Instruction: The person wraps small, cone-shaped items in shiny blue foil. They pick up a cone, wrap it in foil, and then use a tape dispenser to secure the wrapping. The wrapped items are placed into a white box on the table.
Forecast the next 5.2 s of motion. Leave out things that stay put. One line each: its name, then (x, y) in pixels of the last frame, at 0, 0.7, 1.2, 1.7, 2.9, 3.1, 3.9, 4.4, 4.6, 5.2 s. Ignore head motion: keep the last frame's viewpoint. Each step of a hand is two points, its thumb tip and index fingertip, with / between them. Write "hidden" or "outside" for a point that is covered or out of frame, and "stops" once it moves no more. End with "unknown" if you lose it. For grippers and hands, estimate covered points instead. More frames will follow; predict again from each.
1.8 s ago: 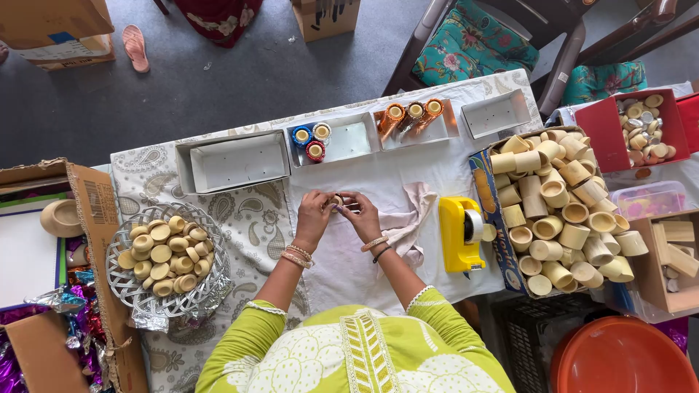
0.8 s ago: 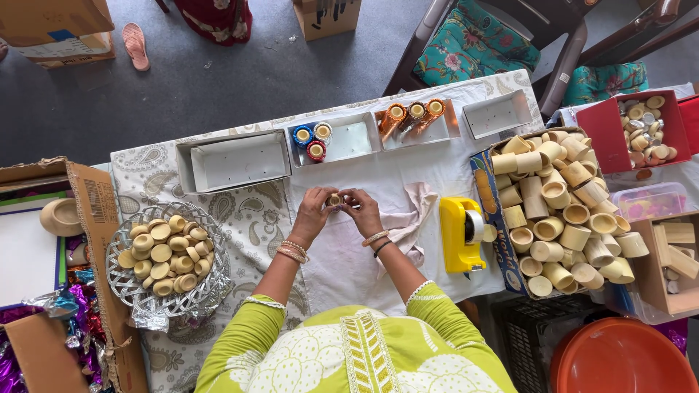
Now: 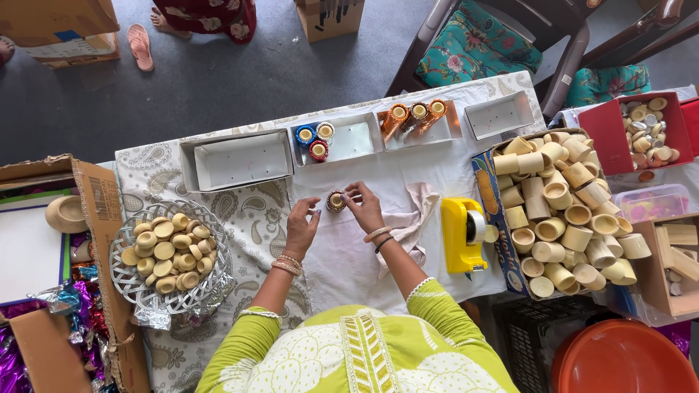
dark brown foil-wrapped cone: (336, 201) (375, 186) (480, 118) (468, 105) (449, 115) stops
pale pink wiping cloth: (410, 224) (410, 224) (410, 224) (410, 224) (410, 224) (409, 241) (412, 242) (427, 222) (430, 225) (424, 226)
left hand: (320, 213)/(319, 200) (331, 244)/(324, 220) (330, 245)/(324, 223) (331, 244)/(326, 222) (326, 244)/(321, 223) (326, 242)/(322, 221) (220, 267)/(223, 261) outside outside outside
right hand: (342, 200)/(347, 194) (357, 200)/(368, 180) (461, 128)/(480, 116) (452, 118)/(467, 104) (402, 197)/(412, 179) (390, 260)/(390, 237) (420, 229)/(422, 212) (430, 217)/(434, 193) (431, 221)/(435, 197) (432, 207)/(439, 204)

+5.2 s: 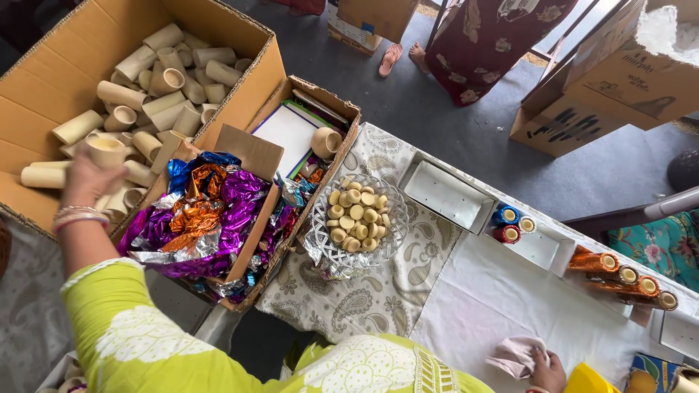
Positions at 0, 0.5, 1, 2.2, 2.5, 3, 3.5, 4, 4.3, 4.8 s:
pale pink wiping cloth: (517, 356) (500, 314) (549, 348) (568, 313) (557, 319) (491, 329) (571, 349) (552, 360) (524, 365) (524, 365)
bare wooden cone: (105, 154) (383, 234) (502, 320) (471, 285) (487, 273) (505, 302) (466, 267) stops
left hand: (128, 168)/(95, 143) (355, 247)/(367, 210) (455, 317)/(465, 294) (448, 271)/(454, 262) (455, 259)/(452, 252) (478, 301)/(471, 264) (463, 276)/(464, 250) (386, 284)/(384, 269) (269, 259)/(269, 254) (161, 243)/(156, 247)
right hand: (533, 346)/(541, 348) (496, 301)/(503, 288) (475, 316)/(485, 307) (465, 282)/(475, 265) (468, 290)/(472, 275) (458, 295)/(448, 287) (536, 335)/(559, 333) (521, 321)/(546, 315) (517, 291)/(529, 292) (405, 239)/(406, 234)

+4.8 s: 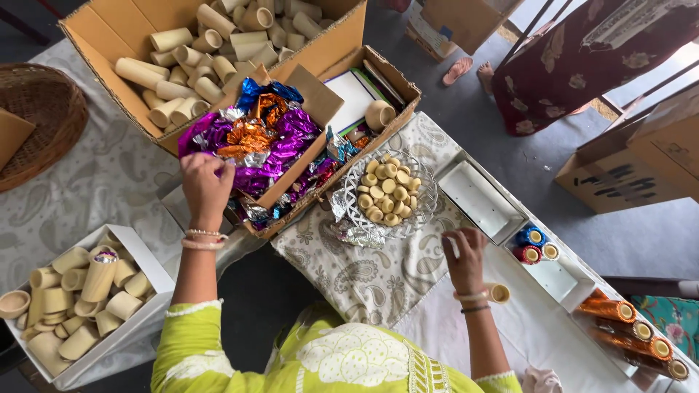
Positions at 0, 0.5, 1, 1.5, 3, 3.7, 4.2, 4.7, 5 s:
shiny blue foil sheet: (265, 91) (265, 91) (265, 91) (267, 91) (335, 117) (345, 120) (385, 102) (473, 231) (496, 283)
left hand: (230, 161)/(224, 163) (253, 77)/(253, 70) (251, 81)/(251, 82) (273, 122)/(282, 102) (300, 143)/(295, 98) (298, 143)/(295, 106) (296, 145)/(288, 112) (276, 117)/(271, 112) (391, 201)/(406, 188)
right hand: (442, 240)/(446, 236) (364, 188)/(364, 182) (350, 140)/(349, 134) (298, 101)/(297, 88) (356, 124)/(354, 121) (373, 121)/(366, 118) (435, 123)/(430, 122) (497, 228)/(502, 230) (500, 272)/(505, 271)

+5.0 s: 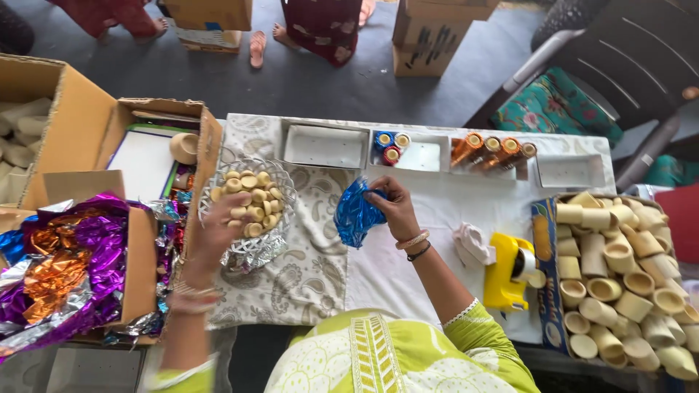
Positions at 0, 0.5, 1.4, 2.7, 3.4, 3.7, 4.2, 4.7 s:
shiny blue foil sheet: (358, 212) (379, 219) (391, 209) (368, 228) (368, 230) (373, 234) (370, 234) (382, 237)
left hand: (244, 220)/(248, 199) (378, 201)/(380, 196) (369, 223)/(367, 218) (359, 217)/(360, 211) (352, 212)/(353, 208) (348, 207)/(349, 204) (345, 200)/(344, 204) (367, 217)/(367, 211)
right hand: (371, 193)/(374, 189) (401, 207)/(396, 203) (412, 192)/(411, 191) (387, 224)/(381, 212) (381, 235)/(375, 217) (382, 230)/(377, 217) (388, 215)/(377, 220) (391, 217)/(398, 191)

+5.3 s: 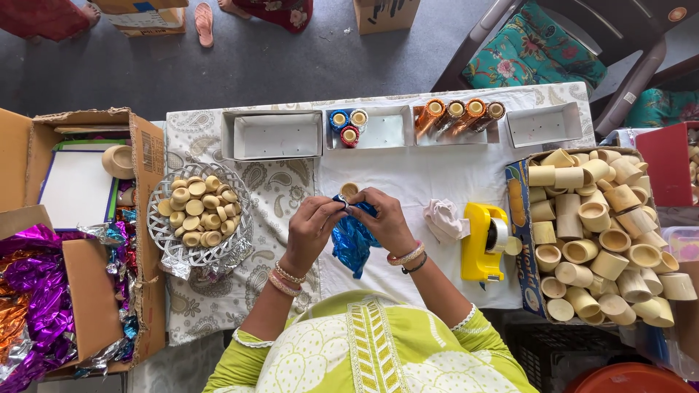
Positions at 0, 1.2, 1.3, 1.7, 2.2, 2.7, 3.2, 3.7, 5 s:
shiny blue foil sheet: (353, 237) (367, 246) (367, 245) (370, 251) (375, 238) (374, 237) (376, 242) (370, 227) (345, 205)
left hand: (343, 213)/(339, 205) (343, 206)/(341, 207) (338, 202)/(338, 203) (348, 211)/(353, 207) (351, 212)/(351, 207) (350, 210)/(344, 208) (353, 212)/(350, 210) (349, 216)/(356, 202) (335, 216)/(336, 197)
right hand: (349, 211)/(353, 202) (357, 210)/(355, 202) (359, 212)/(356, 204) (361, 214)/(359, 207) (361, 219)/(360, 210) (364, 221)/(358, 213) (367, 220)/(360, 211) (361, 223)/(358, 215) (367, 171)/(367, 166)

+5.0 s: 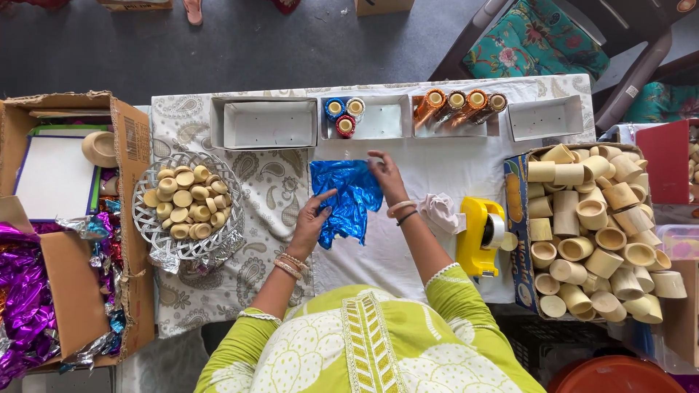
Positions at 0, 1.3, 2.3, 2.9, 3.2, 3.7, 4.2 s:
shiny blue foil sheet: (344, 199) (353, 191) (357, 221) (360, 232) (358, 215) (362, 192) (357, 204)
left hand: (334, 211)/(335, 191) (354, 219)/(360, 198) (360, 232)/(358, 195) (362, 233)/(363, 197) (354, 214)/(355, 195) (363, 212)/(353, 184) (366, 210)/(354, 188)
right hand: (367, 164)/(366, 159) (385, 196)/(384, 188) (377, 225)/(367, 218) (370, 224)/(373, 217) (378, 221)/(383, 215) (369, 209)/(373, 201) (371, 208)/(374, 198)

